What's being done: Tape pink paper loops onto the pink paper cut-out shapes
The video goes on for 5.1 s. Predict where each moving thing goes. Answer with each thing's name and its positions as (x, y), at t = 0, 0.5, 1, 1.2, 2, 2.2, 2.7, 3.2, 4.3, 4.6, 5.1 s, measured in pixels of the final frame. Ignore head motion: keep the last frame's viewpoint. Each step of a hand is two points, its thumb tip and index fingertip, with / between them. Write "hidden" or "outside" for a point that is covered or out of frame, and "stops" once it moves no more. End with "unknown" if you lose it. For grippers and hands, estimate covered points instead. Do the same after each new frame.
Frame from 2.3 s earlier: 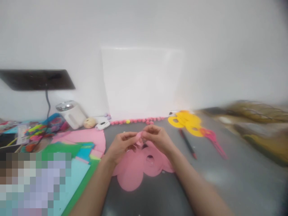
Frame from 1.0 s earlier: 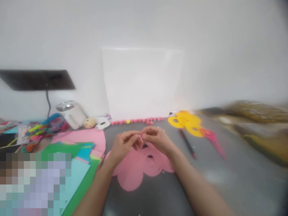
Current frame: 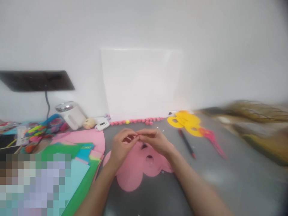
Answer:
left hand: (140, 137)/(138, 137) (138, 133)/(138, 133) (139, 136)/(138, 136) (138, 135)/(137, 135) (138, 134)/(137, 133) (137, 133)/(136, 133) (139, 135)/(135, 130) (139, 135)/(137, 131) (139, 135)/(136, 133) (139, 136)/(138, 136) (138, 137)/(138, 136)

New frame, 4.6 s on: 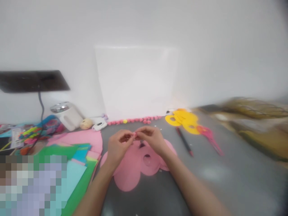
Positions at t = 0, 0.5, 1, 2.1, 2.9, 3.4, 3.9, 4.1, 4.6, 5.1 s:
left hand: (136, 136)/(135, 136) (135, 137)/(135, 136) (135, 135)/(133, 133) (135, 137)/(136, 136) (135, 135)/(132, 128) (135, 135)/(134, 131) (135, 136)/(135, 135) (135, 135)/(135, 133) (135, 135)/(134, 130) (134, 135)/(134, 133)

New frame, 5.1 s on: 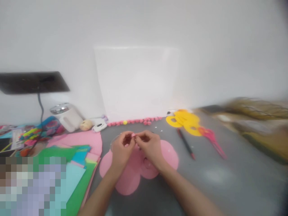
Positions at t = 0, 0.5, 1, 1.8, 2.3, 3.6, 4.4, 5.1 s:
small rolled pink paper piece: (134, 136) (133, 134) (133, 134) (134, 135) (135, 134) (116, 131) (130, 133) (126, 133)
thin white tape roll: hidden hidden hidden hidden hidden (122, 134) (134, 133) (131, 131)
small black-handled scissors: hidden hidden hidden hidden hidden (147, 118) (144, 133) (143, 135)
left hand: (134, 137)/(134, 135) (133, 135)/(133, 134) (134, 136)/(134, 132) (135, 137)/(133, 130) (134, 136)/(135, 132) (118, 132)/(116, 129) (131, 135)/(130, 132) (128, 134)/(127, 131)
right hand: (137, 137)/(134, 138) (136, 136)/(134, 137) (137, 136)/(134, 136) (139, 136)/(135, 136) (139, 133)/(135, 133) (146, 126)/(148, 115) (135, 137)/(139, 131) (134, 138)/(138, 131)

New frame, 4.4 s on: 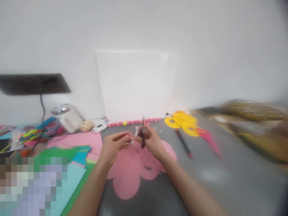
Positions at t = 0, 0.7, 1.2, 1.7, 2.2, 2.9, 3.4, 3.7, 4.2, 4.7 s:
small rolled pink paper piece: (130, 134) (126, 133) (121, 131) (121, 131) (121, 131) (121, 130) (118, 129) (123, 129) (126, 132) (125, 131)
thin white tape roll: (134, 134) (131, 131) (125, 129) (126, 130) (126, 131) (126, 130) (125, 139) stops
small black-handled scissors: (143, 134) (143, 135) (137, 138) (137, 139) (137, 139) (137, 139) (139, 139) (140, 141) stops
left hand: (131, 136)/(130, 132) (128, 135)/(127, 131) (123, 131)/(121, 128) (123, 131)/(122, 128) (123, 132)/(121, 128) (123, 131)/(121, 129) (120, 130)/(118, 127) (124, 132)/(123, 127) stops
right hand: (135, 137)/(139, 131) (134, 138)/(138, 132) (135, 143)/(133, 135) (137, 143)/(133, 137) (138, 143)/(134, 138) (140, 142)/(135, 140) (145, 141)/(136, 135) (144, 142)/(134, 138) stops

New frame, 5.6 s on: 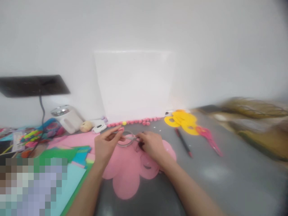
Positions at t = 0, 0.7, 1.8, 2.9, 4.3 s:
small rolled pink paper piece: (122, 129) (122, 128) (126, 131) (131, 136) (131, 136)
thin white tape roll: (126, 139) (126, 139) (126, 140) hidden (126, 133)
small black-handled scissors: (139, 140) (145, 136) (156, 132) stops
left hand: (123, 131)/(121, 126) (121, 130)/(121, 127) (126, 133)/(125, 130) (133, 138)/(132, 132) (133, 139)/(132, 133)
right hand: (145, 143)/(137, 138) (151, 137)/(150, 135) (132, 139)/(133, 139) (135, 136)/(136, 139) (137, 137)/(135, 137)

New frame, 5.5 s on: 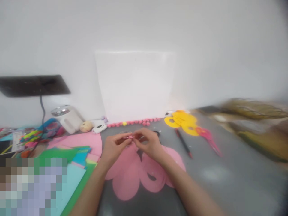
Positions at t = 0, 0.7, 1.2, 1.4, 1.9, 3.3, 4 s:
right hand: (136, 140)/(133, 138) (134, 143)/(134, 145) (134, 141)/(137, 138) (135, 138)/(138, 138) (134, 137)/(136, 138) (137, 138)/(134, 138) (137, 139)/(133, 138)

